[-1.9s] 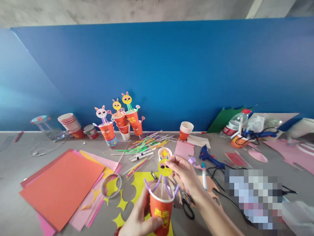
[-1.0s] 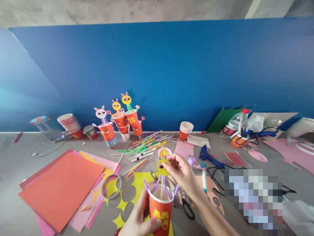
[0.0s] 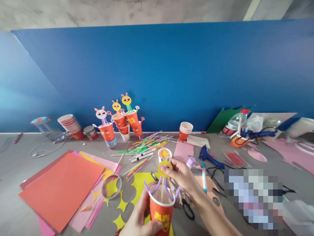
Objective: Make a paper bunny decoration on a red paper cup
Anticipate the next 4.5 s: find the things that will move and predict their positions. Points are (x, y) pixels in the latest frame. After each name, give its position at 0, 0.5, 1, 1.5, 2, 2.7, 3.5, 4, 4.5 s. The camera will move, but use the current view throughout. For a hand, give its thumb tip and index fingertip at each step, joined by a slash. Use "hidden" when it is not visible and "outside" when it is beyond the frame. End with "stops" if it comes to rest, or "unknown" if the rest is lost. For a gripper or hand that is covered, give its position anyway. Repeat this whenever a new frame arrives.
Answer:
red paper cup with yellow bunny head and purple straw arms: (161, 210) (162, 211) (161, 210) (161, 211) (161, 212) (158, 209) (155, 209) (157, 199) (158, 194)
left hand: (158, 224)/(156, 182) (159, 225)/(158, 183) (158, 225)/(157, 184) (158, 226)/(157, 184) (157, 227)/(156, 184) (154, 221)/(152, 182) (149, 220)/(149, 181) (150, 202)/(149, 186) (153, 198)/(162, 198)
right hand: (161, 167)/(167, 170) (161, 168)/(165, 171) (161, 166)/(168, 171) (162, 167)/(172, 173) (161, 174)/(164, 174) (174, 166)/(167, 177) (170, 187)/(171, 187) (165, 191)/(164, 193) (165, 198)/(160, 194)

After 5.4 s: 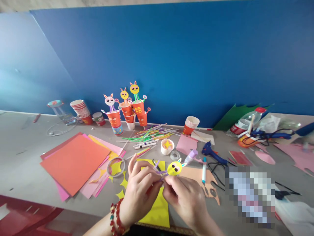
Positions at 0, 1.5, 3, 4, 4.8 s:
red paper cup with yellow bunny head and purple straw arms: (159, 178) (148, 176) (157, 172) (155, 168) (155, 169)
left hand: (158, 179)/(162, 183) (147, 165)/(147, 166) (164, 183)/(157, 167) (152, 166)/(154, 152) (151, 165)/(154, 153)
right hand: (169, 180)/(166, 187) (172, 173)/(175, 190) (155, 182)/(157, 160) (174, 159)/(170, 155) (185, 154)/(183, 164)

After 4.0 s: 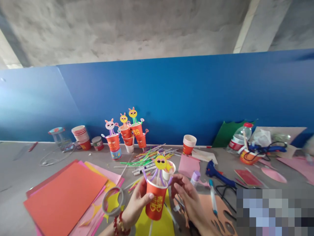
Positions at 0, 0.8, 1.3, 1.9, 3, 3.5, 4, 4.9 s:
red paper cup with yellow bunny head and purple straw arms: (156, 196) (156, 197) (150, 187) (148, 182) (115, 191) (112, 191) (114, 186) (114, 183)
left hand: (152, 193)/(154, 176) (151, 192)/(154, 177) (145, 181)/(148, 173) (145, 179)/(144, 168) (114, 185)/(113, 180) (115, 198)/(104, 175) (116, 196)/(108, 175) (118, 190)/(110, 170)
right hand: (174, 183)/(171, 178) (186, 176)/(186, 188) (176, 181)/(176, 190) (161, 208)/(166, 215) (163, 204)/(164, 212) (221, 192)/(217, 191) (216, 208)/(210, 200) (211, 174)/(209, 175)

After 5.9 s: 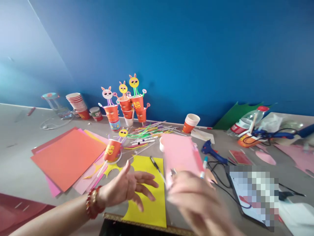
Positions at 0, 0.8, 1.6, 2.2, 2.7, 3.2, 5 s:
small pink paper sheet: (181, 156) (131, 159) (143, 167) (148, 161) (154, 177) (155, 165) (140, 155)
black-handled scissors: (182, 185) (182, 185) (182, 185) (182, 185) (182, 185) (182, 185) (158, 187)
left hand: (131, 159)/(152, 175) (126, 154)/(130, 156) (141, 156)/(144, 159) (147, 160)/(149, 161) (140, 159)/(149, 161) (143, 158)/(141, 158) (144, 158)/(145, 164)
right hand: (186, 199)/(178, 197) (163, 177)/(162, 181) (153, 168)/(154, 166) (165, 157)/(164, 164) (160, 163)/(164, 169) (167, 156)/(167, 148) (154, 196)/(163, 199)

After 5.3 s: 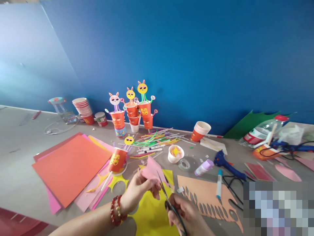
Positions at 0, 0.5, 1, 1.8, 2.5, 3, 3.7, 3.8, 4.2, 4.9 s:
small pink paper sheet: (155, 171) (158, 171) (157, 169) (161, 177) (169, 193) (169, 192) (167, 185) (165, 185) (165, 184) (166, 182)
black-handled scissors: (169, 203) (166, 199) (166, 196) (173, 213) (181, 232) (181, 230) (176, 225) (175, 224) (176, 223) (176, 222)
left hand: (158, 177)/(160, 186) (159, 177)/(162, 187) (159, 177)/(161, 186) (162, 185)/(162, 196) (169, 202)/(163, 206) (170, 200)/(163, 203) (161, 188)/(160, 198) (162, 189)/(160, 196) (160, 181)/(156, 186) (158, 185)/(161, 179)
right hand: (164, 211)/(172, 213) (165, 205)/(170, 211) (165, 204)/(171, 210) unknown

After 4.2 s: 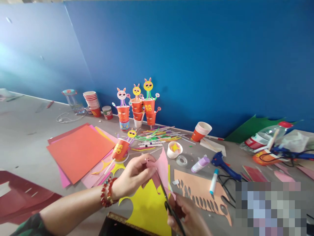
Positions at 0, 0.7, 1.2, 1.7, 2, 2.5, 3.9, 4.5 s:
small pink paper sheet: (161, 169) (162, 167) (156, 169) (159, 171) (161, 171) (161, 172) (174, 179) (176, 179)
left hand: (157, 165)/(154, 170) (155, 167)/(158, 165) (156, 176)/(155, 189) (160, 181)/(158, 191) (163, 179)/(160, 192) (163, 180)/(160, 193) (162, 178)/(157, 197) (162, 184)/(156, 192)
right hand: (162, 212)/(173, 214) (162, 212)/(170, 212) (166, 220)/(164, 215) unknown

